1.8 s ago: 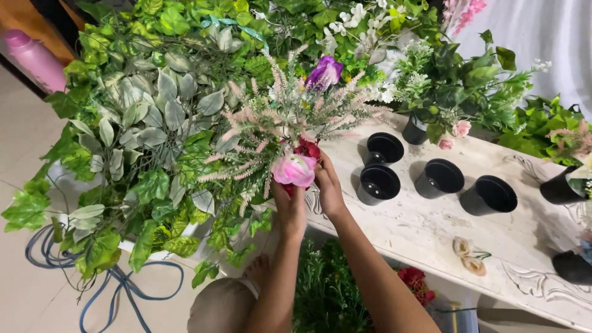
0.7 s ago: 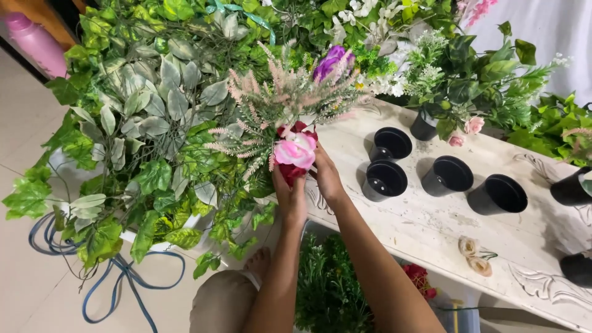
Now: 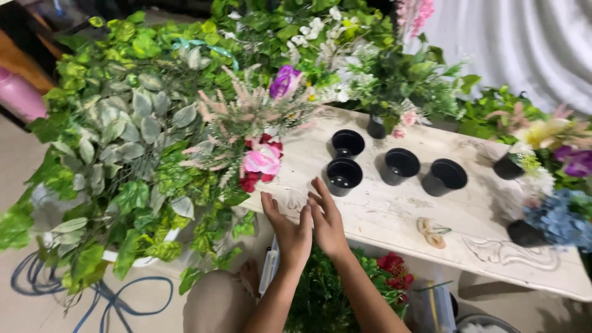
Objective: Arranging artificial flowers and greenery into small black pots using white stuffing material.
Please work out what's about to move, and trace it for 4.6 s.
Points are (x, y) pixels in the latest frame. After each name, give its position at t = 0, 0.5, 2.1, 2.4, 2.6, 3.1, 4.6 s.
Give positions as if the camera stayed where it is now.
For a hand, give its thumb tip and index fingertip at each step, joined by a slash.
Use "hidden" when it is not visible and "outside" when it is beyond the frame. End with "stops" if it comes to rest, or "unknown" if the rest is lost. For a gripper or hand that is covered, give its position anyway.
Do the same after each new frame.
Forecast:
left hand: (309, 208)/(265, 196) (375, 273)/(350, 241) (380, 292)/(374, 258) (382, 291)/(376, 258) (391, 280)/(383, 246) (378, 267)/(371, 232) (356, 228)/(342, 196)
right hand: (310, 200)/(318, 179) (372, 274)/(384, 250) unknown

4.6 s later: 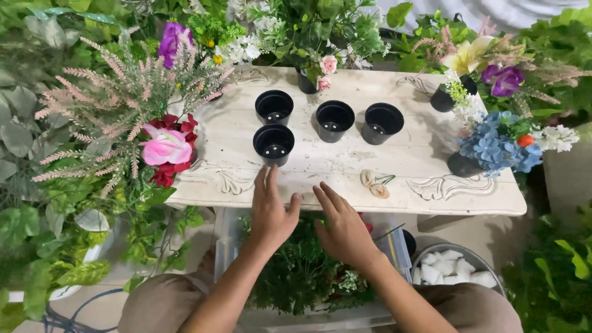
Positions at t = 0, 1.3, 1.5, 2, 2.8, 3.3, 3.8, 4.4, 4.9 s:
left hand: (296, 195)/(276, 164) (325, 251)/(319, 219) (332, 269)/(327, 237) (361, 291)/(356, 258) (407, 285)/(404, 260) (415, 282)/(413, 261) (424, 288)/(413, 267) (418, 296)/(409, 279) (433, 288)/(414, 264)
right hand: (319, 223)/(314, 185) (339, 276)/(338, 260) (346, 298)/(345, 284) (400, 278)/(394, 259) (433, 295)/(429, 280) (421, 288)/(428, 279) (428, 279)/(430, 267) (421, 278)/(430, 283) (425, 288)/(426, 282)

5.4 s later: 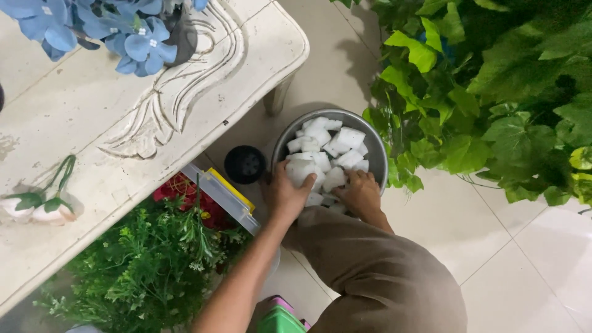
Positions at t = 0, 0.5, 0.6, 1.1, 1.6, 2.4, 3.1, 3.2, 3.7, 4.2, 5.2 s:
white foam block: (302, 173) (304, 174) (303, 175) (308, 178) (308, 178) (301, 171) (295, 172) stops
left hand: (316, 176)/(290, 162) (319, 180)/(294, 166) (316, 180)/(292, 166) (325, 183)/(300, 168) (320, 182)/(297, 170) (310, 170)/(295, 152) (305, 184)/(286, 158) (304, 184)/(285, 157) (303, 182)/(283, 157) (299, 180)/(277, 157) (302, 180)/(283, 157)
right hand: (335, 191)/(348, 173) (367, 159)/(362, 156) (364, 169)/(363, 156) (352, 179)/(352, 164) (348, 183)/(348, 166) (325, 204)/(328, 179) (348, 169)/(358, 159) (342, 169)/(345, 138) (339, 161)/(338, 150) (353, 173)/(355, 155) (330, 181)/(342, 171)

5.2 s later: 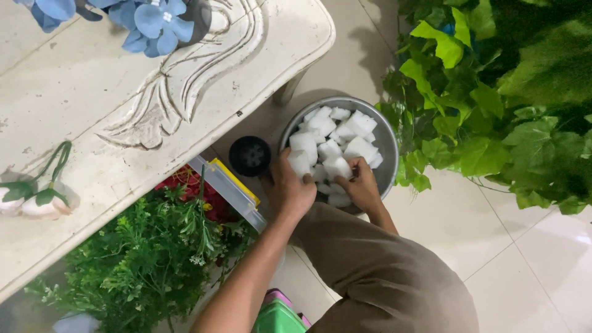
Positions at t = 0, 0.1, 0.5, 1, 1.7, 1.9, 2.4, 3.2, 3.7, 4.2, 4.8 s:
white foam block: (299, 164) (300, 163) (303, 164) (313, 166) (318, 167) (322, 165) (337, 159) outside outside outside outside
small white foam piece: (337, 167) (341, 162) (342, 158) (335, 161) (329, 164) (331, 162) (349, 163) hidden hidden hidden hidden
left hand: (308, 176)/(289, 150) (307, 176)/(289, 150) (310, 178)/(293, 151) (323, 176)/(304, 150) (330, 180)/(302, 152) (335, 183)/(311, 159) (366, 159)/(339, 146) outside outside outside outside
right hand: (335, 178)/(347, 169) (340, 173)/(354, 163) (341, 166)/(351, 160) (327, 171)/(338, 161) (330, 185)/(332, 152) (321, 194)/(335, 149) (324, 183)/(341, 131) outside outside outside outside

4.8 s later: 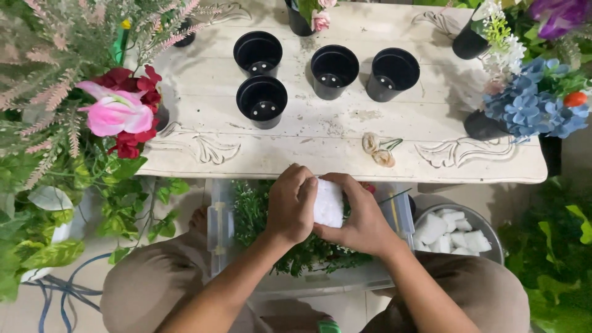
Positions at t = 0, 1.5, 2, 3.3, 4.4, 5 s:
small black plastic pot: (262, 102) (278, 124) (325, 167) (315, 182) (307, 178) (306, 178)
white foam block: (327, 203) (335, 177) (353, 176) (323, 186) (307, 183) (304, 182)
left hand: (316, 179)/(317, 193) (288, 147)/(281, 147) (327, 197)/(323, 189) (331, 196)/(310, 154) (326, 186)/(313, 154) (322, 181)/(309, 153)
right hand: (309, 228)/(323, 178) (317, 195)/(346, 150) (331, 197)/(375, 158) (343, 184)/(342, 183) (320, 183)/(321, 169) (318, 178)/(318, 169)

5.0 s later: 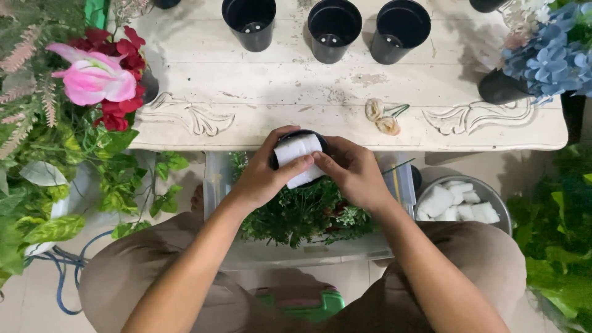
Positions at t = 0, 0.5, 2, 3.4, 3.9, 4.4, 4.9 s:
small black plastic pot: (300, 155) (309, 167) (314, 173) (312, 169) (322, 158) (320, 161) (315, 169)
white foam block: (300, 160) (309, 168) (311, 171) (311, 167) (319, 156) (317, 159) (313, 165)
left hand: (318, 158)/(305, 128) (318, 174)/(314, 139) (321, 167)/(319, 148) (313, 156)/(310, 136) (322, 172)/(310, 128) (318, 172)/(309, 129) (312, 172)/(312, 136)
right hand: (314, 156)/(315, 146) (319, 167)/(314, 139) (315, 170)/(311, 142) (324, 172)/(319, 137) (319, 162)/(327, 137) (323, 166)/(326, 139) (323, 175)/(320, 139)

